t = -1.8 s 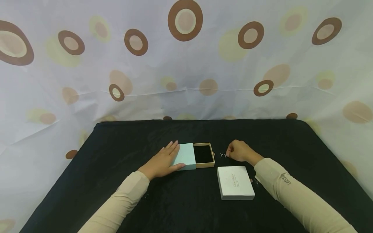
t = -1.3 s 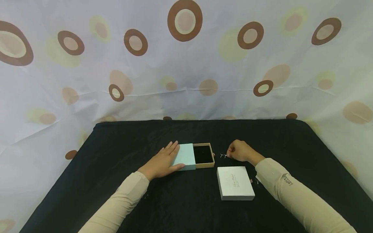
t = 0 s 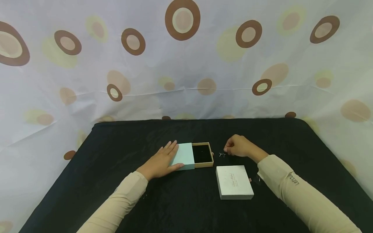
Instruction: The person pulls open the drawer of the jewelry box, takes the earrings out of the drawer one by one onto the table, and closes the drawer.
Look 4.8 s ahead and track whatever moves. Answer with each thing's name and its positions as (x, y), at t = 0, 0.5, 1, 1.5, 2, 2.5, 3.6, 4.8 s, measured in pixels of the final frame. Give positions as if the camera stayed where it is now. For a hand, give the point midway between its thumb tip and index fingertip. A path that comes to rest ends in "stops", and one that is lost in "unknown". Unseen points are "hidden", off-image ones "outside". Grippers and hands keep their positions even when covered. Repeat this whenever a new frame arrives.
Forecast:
right hand: (228, 149) (222, 148) (218, 148) (218, 152) (217, 153) (217, 152) (217, 152) (211, 153)

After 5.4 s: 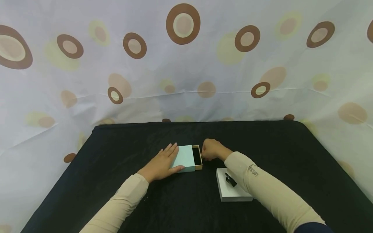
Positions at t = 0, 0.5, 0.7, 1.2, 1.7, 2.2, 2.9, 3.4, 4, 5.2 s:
right hand: (207, 156) (204, 157) (202, 157) (200, 157) (199, 158) (199, 157) (212, 149) (240, 148) (260, 167) (260, 180)

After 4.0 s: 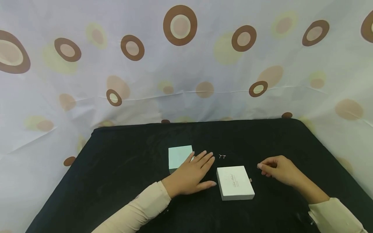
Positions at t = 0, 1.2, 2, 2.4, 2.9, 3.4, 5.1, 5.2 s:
left hand: (218, 168) (236, 179) unknown
right hand: (259, 165) (259, 178) (253, 179) (251, 177) (250, 180) stops

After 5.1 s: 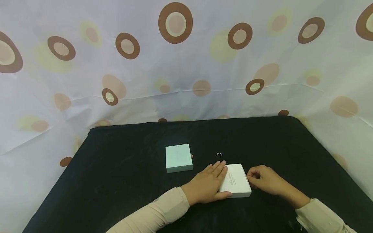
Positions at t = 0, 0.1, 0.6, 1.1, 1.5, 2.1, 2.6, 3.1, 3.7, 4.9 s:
tan drawer of the white jewelry box: (247, 179) (246, 179) (247, 179) (247, 178) (247, 178) (248, 178) (249, 178) (251, 178) (252, 178) (257, 178)
right hand: (248, 178) (248, 178) (249, 178) (250, 178) (251, 178) (252, 177) (254, 178) (257, 177) (259, 177) (268, 177)

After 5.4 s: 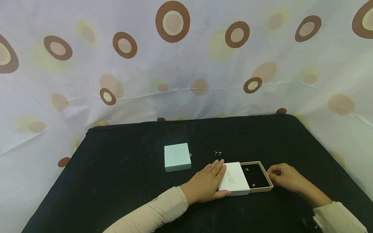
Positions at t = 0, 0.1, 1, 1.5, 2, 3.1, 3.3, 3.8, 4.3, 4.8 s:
right hand: (267, 174) (267, 175) (267, 173) (264, 165) (254, 168) (250, 170) stops

